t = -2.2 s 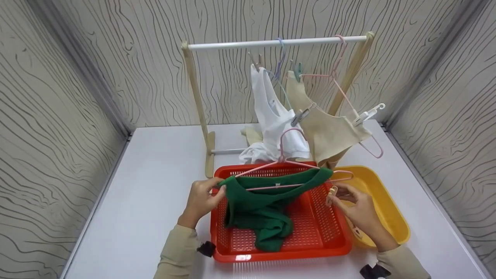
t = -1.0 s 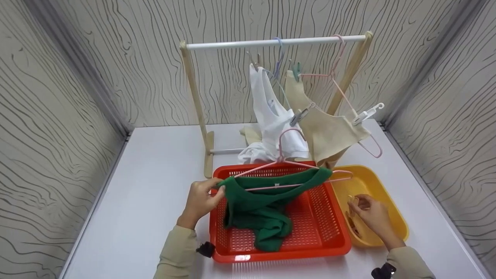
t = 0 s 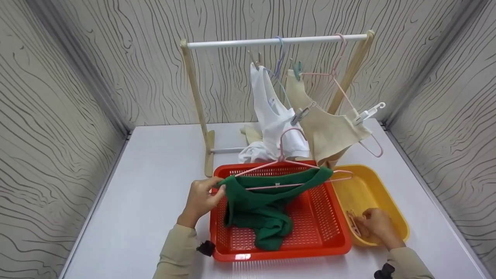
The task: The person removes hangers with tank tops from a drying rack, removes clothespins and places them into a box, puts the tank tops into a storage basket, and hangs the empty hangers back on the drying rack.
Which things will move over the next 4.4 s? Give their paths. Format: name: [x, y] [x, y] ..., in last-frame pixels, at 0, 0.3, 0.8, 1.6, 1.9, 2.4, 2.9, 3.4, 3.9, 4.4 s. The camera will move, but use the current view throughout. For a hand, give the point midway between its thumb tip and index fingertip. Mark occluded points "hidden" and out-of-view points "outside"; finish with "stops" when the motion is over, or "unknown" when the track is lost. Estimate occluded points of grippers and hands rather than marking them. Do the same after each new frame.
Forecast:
left hand: [232, 191] [233, 192] [233, 192] [232, 192] [233, 193] [233, 194] [234, 194] [234, 194] [236, 193] [243, 188]
right hand: [363, 223] [364, 224] [365, 220] [360, 203] [357, 200] [349, 190] [334, 185] [330, 183] [324, 180] [322, 181]

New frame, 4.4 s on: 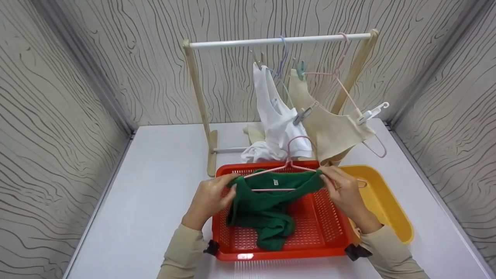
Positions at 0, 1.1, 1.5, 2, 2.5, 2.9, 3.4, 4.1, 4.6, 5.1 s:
pink hanger: [289, 170] [302, 168] [306, 168] [309, 167] [312, 167] [312, 164] [299, 165] [293, 167] stops
left hand: [245, 189] [240, 188] [235, 186] [228, 184] [224, 185] [230, 189] [237, 192] [240, 182] stops
right hand: [324, 181] [336, 178] [339, 178] [343, 179] [347, 178] [342, 176] [334, 177] [327, 178] stops

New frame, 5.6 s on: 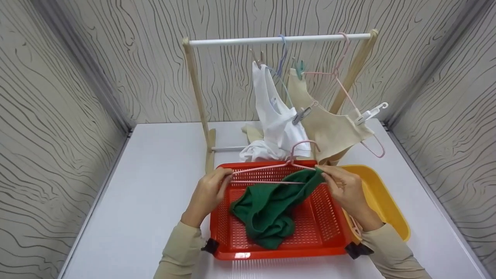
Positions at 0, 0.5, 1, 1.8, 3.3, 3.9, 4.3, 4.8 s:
pink hanger: [291, 168] [277, 165] [265, 164] [247, 162] [223, 137] [206, 130] [208, 112] [207, 92]
left hand: [239, 183] [227, 179] [216, 176] [196, 174] [181, 169] [170, 168] [184, 161] [191, 145]
right hand: [326, 178] [336, 175] [340, 176] [335, 182] [308, 221] stops

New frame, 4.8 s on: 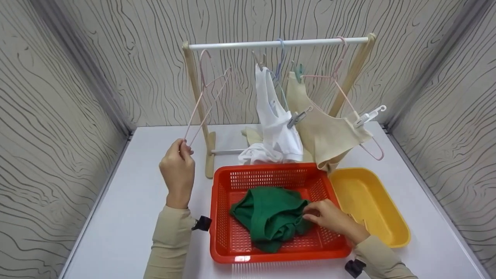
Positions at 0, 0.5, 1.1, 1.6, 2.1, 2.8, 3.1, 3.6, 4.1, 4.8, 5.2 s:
pink hanger: [207, 95] [201, 80] [208, 88] stops
dusty pink clothespin: [260, 63] [260, 63] [260, 63] [260, 63] [260, 63] [260, 63] [260, 63] [260, 63] [260, 63] [251, 67] [247, 68]
gray clothespin: [296, 119] [296, 119] [296, 119] [296, 119] [296, 119] [296, 119] [296, 119] [296, 119] [296, 119] [310, 116] [311, 116]
left hand: [191, 148] [190, 137] [193, 139] [189, 145] [200, 149] [230, 166] [242, 178] [248, 183] [253, 184] stops
right hand: [307, 222] [307, 221] [309, 215] [310, 202] [312, 189] [314, 166] [311, 156] [304, 144] [300, 139] [315, 131] [316, 131]

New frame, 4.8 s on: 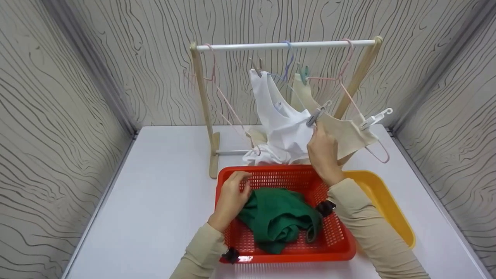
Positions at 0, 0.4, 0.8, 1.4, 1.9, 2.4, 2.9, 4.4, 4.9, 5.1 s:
white tank top: [281, 125] [279, 125] [278, 124] [274, 123] [274, 125] [275, 126] [275, 127] [278, 137] [279, 133] [277, 133]
blue hanger: [284, 78] [284, 78] [289, 75] [297, 71] [299, 74] [302, 75] [304, 77] [317, 96] [325, 91] [324, 91]
dusty pink clothespin: [257, 68] [254, 69] [256, 63] [254, 56] [255, 57] [258, 55] [258, 55] [274, 66] [283, 61] [283, 63]
gray clothespin: [315, 117] [316, 117] [321, 116] [323, 118] [326, 123] [327, 125] [328, 129] [339, 146] stops
left hand: [257, 185] [259, 184] [262, 184] [268, 178] [279, 169] [280, 163] [280, 161] [271, 150] [263, 143] [260, 139]
right hand: [320, 133] [321, 133] [323, 134] [322, 138] [324, 143] [325, 145] [325, 147] [336, 163] stops

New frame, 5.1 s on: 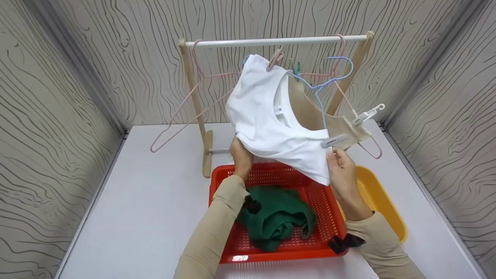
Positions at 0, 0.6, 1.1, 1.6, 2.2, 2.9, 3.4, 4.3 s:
white tank top: [270, 130] [269, 130] [269, 130] [269, 133] [273, 140] [271, 151] [271, 154] [274, 170]
blue hanger: [317, 88] [314, 90] [312, 90] [307, 90] [303, 93] [294, 104] [293, 104] [285, 119]
dusty pink clothespin: [275, 60] [275, 63] [270, 64] [261, 64] [257, 72] [250, 89] [250, 92] [242, 113]
left hand: [253, 137] [252, 129] [255, 127] [260, 127] [269, 137] [271, 156] [270, 168] [287, 208]

